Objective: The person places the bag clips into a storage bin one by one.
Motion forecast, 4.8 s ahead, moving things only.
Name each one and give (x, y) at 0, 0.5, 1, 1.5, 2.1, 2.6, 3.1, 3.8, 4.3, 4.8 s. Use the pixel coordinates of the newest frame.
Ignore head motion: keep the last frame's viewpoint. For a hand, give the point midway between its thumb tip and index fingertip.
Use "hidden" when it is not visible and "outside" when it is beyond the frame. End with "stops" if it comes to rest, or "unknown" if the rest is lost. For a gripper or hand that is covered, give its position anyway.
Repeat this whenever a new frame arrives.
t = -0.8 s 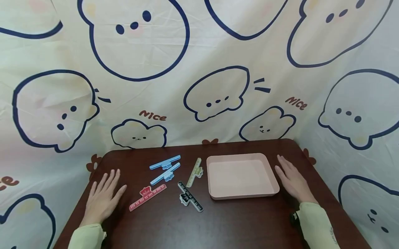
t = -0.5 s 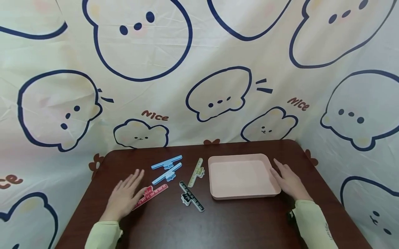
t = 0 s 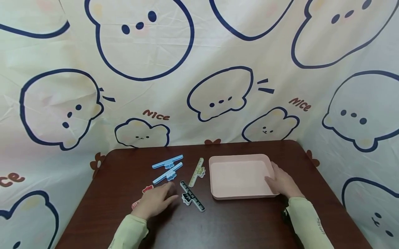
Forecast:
black piano-key bag clip: (191, 196) (193, 197) (192, 196) (192, 192) (192, 187) (193, 183) (201, 181) (209, 177) (219, 174) (227, 174)
pink storage tray: (244, 176) (244, 176) (244, 176) (244, 176) (242, 177) (240, 179) (237, 180) stops
left hand: (172, 193) (184, 198) (184, 193) (184, 186) (183, 182) (184, 179) (193, 176) (200, 173) (210, 170) (219, 170)

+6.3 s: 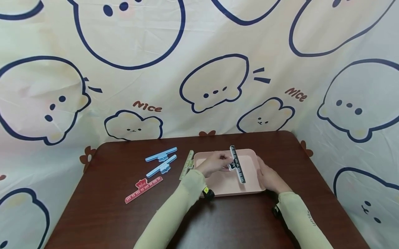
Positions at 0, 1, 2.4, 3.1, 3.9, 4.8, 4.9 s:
black piano-key bag clip: (237, 165) (245, 169) (248, 170) stops
left hand: (229, 161) (236, 165) (239, 167) stops

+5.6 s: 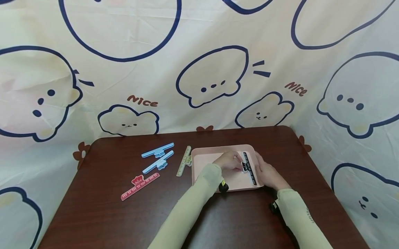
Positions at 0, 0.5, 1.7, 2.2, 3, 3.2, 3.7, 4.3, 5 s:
pale green bag clip: (185, 161) (185, 161) (185, 160) (184, 164) (184, 162) (183, 162) (182, 160) (175, 150) (179, 151)
left hand: (238, 165) (236, 160) (186, 159) (185, 163) (183, 158) (181, 157) (179, 157) (171, 147) (170, 146)

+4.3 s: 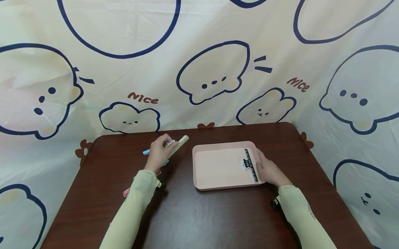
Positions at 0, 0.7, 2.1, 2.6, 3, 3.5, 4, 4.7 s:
pale green bag clip: (176, 147) (180, 148) (198, 147) (202, 148) (207, 149) (213, 150) (216, 151) (220, 154)
left hand: (172, 144) (171, 143) (188, 146) (192, 147) (197, 147) (203, 149) (207, 147) (211, 151)

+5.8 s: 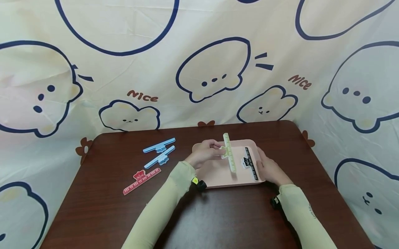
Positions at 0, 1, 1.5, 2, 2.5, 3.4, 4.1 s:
pale green bag clip: (229, 153) (236, 158) (237, 162) (237, 165) stops
left hand: (220, 150) (228, 155) (229, 158) (230, 162) stops

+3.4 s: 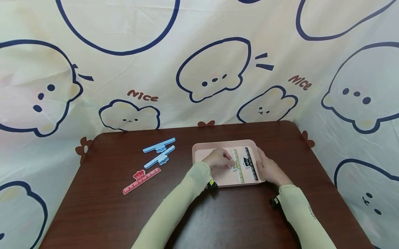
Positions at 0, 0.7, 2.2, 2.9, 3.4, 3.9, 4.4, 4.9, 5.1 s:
light blue bag clip: (160, 158) (160, 158) (160, 158) (160, 158) (163, 156) (172, 161) (172, 160) (170, 162) (168, 163)
left hand: (229, 163) (230, 163) (215, 153) (159, 156) (161, 159) (166, 161) (166, 160) stops

